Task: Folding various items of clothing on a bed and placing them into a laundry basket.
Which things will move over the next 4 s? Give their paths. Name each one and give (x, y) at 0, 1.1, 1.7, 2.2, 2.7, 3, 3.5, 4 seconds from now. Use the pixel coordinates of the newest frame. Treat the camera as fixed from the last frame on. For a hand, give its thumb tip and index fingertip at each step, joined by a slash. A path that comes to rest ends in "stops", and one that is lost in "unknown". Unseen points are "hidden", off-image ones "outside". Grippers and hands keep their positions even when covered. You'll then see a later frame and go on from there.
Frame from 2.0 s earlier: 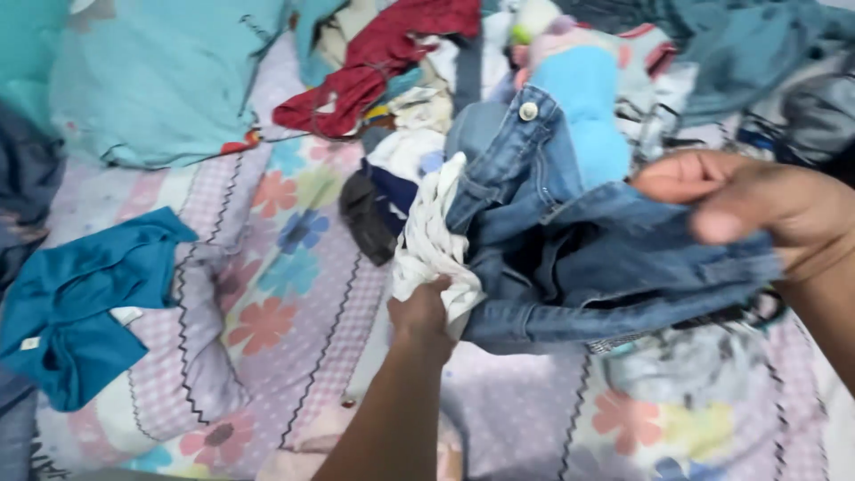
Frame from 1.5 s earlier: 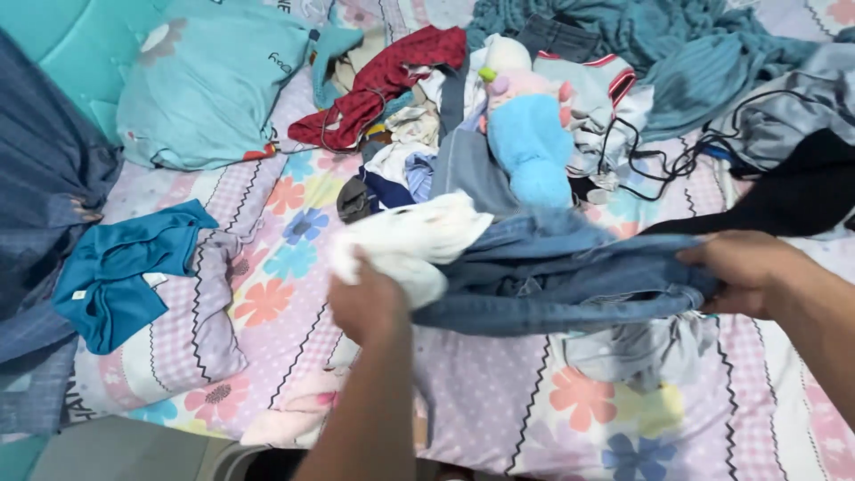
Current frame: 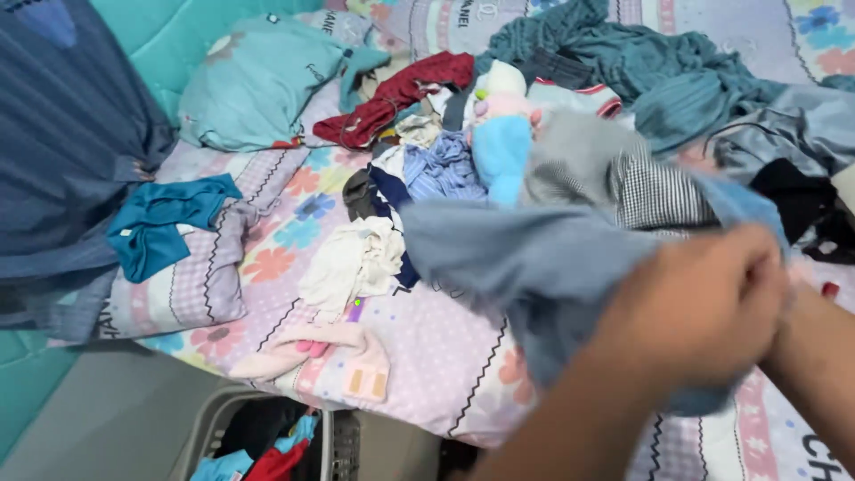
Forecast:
blue denim jeans: (588, 254) (667, 334) (656, 323) (642, 320) (627, 337) (616, 343) (615, 339) (597, 314)
left hand: (781, 283)/(759, 276) (632, 206)/(641, 207) (629, 273)/(654, 266) (604, 244)/(648, 260) (603, 254)/(613, 273) (617, 257)/(623, 269) (630, 253)/(634, 250) (600, 254)/(605, 234)
right hand: (611, 186)/(624, 187) (666, 273)/(667, 270) (694, 238)/(663, 223) (726, 219)/(663, 231) (639, 289)/(616, 289) (659, 274)/(644, 285) (649, 275)/(628, 294) (673, 258)/(670, 283)

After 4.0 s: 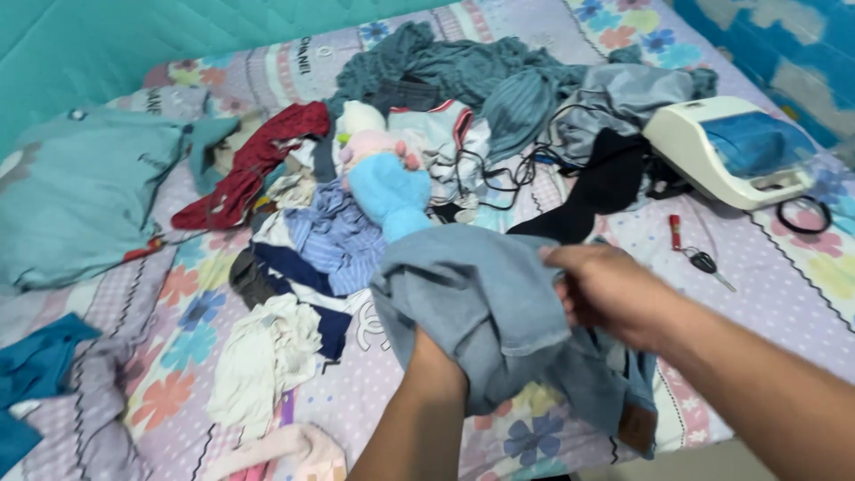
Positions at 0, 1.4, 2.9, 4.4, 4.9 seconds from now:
blue denim jeans: (508, 321) (475, 332) (408, 343) (394, 361) (393, 332)
left hand: (491, 262)/(490, 241) (205, 297)/(224, 325) (224, 329)/(223, 319) (184, 253)/(187, 271) (166, 297)/(162, 259)
right hand: (546, 251)/(552, 275) (441, 264)/(461, 214) (344, 308)/(379, 300) (304, 327)/(338, 307) (348, 180)/(345, 171)

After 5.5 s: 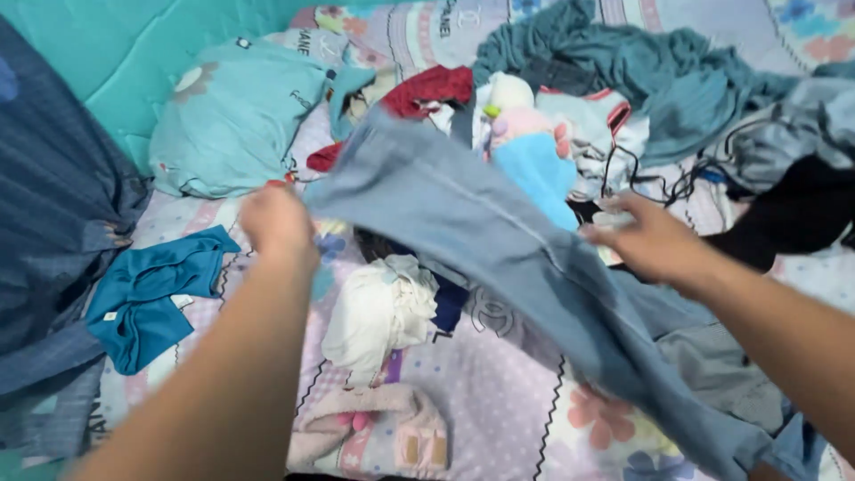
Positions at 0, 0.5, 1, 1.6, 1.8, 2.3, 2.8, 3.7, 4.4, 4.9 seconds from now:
blue denim jeans: (574, 287) (640, 343) (655, 306) (583, 288) (507, 266) (462, 289) (455, 278) (480, 283) (498, 274) (510, 290)
left hand: (278, 190)/(284, 186) (583, 373)/(577, 388) (614, 296)/(637, 295) (493, 203)/(532, 204) (379, 179)/(407, 178) (529, 333)/(492, 309) (598, 335)/(591, 273) (591, 343)/(602, 332) (596, 211)/(566, 228) (613, 257)/(592, 268)
right hand: (584, 236)/(603, 214) (746, 387)/(776, 422) (715, 292)/(679, 296) (682, 295)/(687, 298) (630, 317)/(624, 327) (572, 347)/(569, 356) (639, 378)/(623, 381) (661, 280)/(631, 344) (626, 267)/(593, 241) (650, 271)/(613, 250)

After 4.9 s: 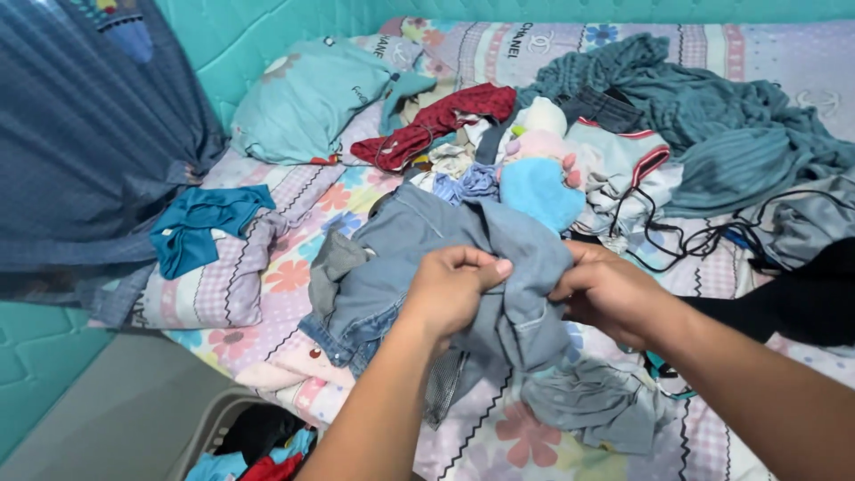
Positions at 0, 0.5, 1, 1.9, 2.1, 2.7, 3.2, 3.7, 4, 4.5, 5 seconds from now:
blue denim jeans: (434, 281) (432, 281) (430, 271) (437, 244) (449, 242) (462, 252) (474, 224) (510, 237) (519, 235) (500, 224) (554, 262)
left hand: (512, 266)/(499, 274) (502, 240)/(498, 242) (480, 271)/(462, 265) (456, 88)/(458, 123) (413, 68)/(427, 115) (469, 80)/(482, 135) (400, 115)/(384, 148) (503, 116)/(507, 112) (500, 152)/(497, 135) (474, 13)/(509, 52) (473, 121)/(474, 144)
right hand: (554, 290)/(529, 264) (564, 261)/(540, 229) (534, 229)/(539, 226) (507, 128)/(518, 87) (493, 214)/(508, 214) (525, 166)/(528, 182) (597, 84)/(607, 91) (606, 126)/(584, 132) (623, 140)/(623, 117) (533, 173)/(551, 149) (813, 138)/(790, 153)

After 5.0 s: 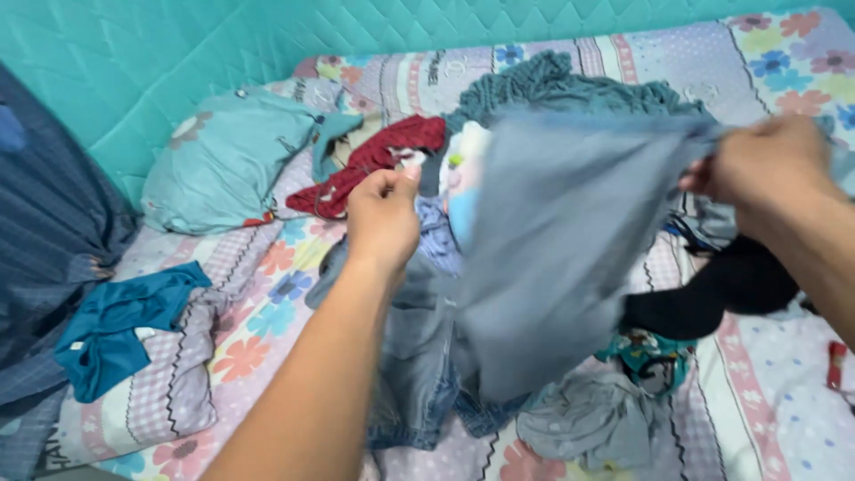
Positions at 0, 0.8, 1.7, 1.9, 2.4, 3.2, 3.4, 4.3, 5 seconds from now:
blue denim jeans: (521, 287) (480, 323) (459, 332) (453, 324) (517, 376) outside outside outside outside
left hand: (415, 167)/(421, 189) (433, 386)/(367, 396) (388, 418)/(386, 403) (360, 357)/(368, 357) (431, 368)/(443, 340) outside outside outside outside
right hand: (725, 137)/(709, 152) (523, 391)/(528, 396) (515, 401)/(509, 398) (535, 376)/(532, 358) (609, 327)/(601, 325) outside outside outside outside

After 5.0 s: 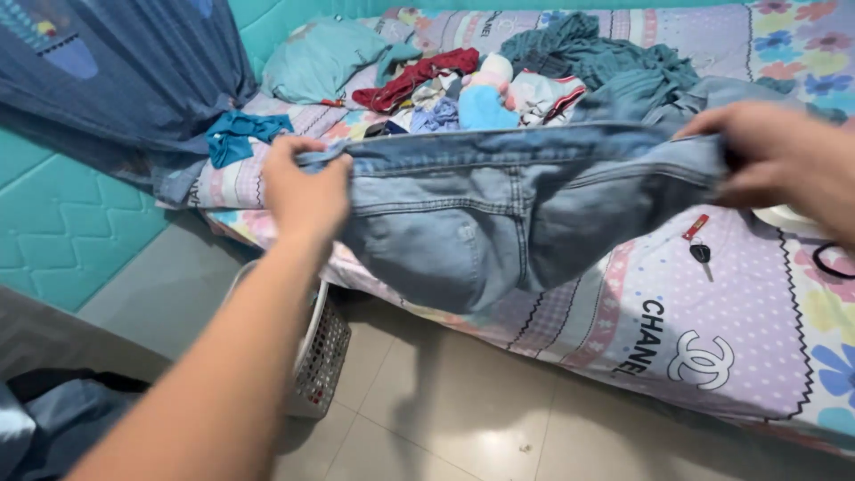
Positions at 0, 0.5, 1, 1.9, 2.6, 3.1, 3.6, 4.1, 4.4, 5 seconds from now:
blue denim jeans: (514, 214) (512, 220) (310, 240) outside outside outside (238, 427) (285, 402) (278, 356) (309, 298)
left hand: (342, 159)/(318, 153) (541, 132)/(515, 117) (229, 248)/(184, 143) outside outside outside outside/(15, 448) (154, 423)/(241, 417) (172, 372)/(172, 372) (184, 220)/(218, 239)
right hand: (676, 134)/(672, 141) (540, 197)/(531, 156) (277, 163)/(244, 154) outside (18, 352)/(5, 333) outside (244, 316)/(227, 348) (258, 293)/(248, 316) (293, 295)/(282, 326) (316, 230)/(315, 219)

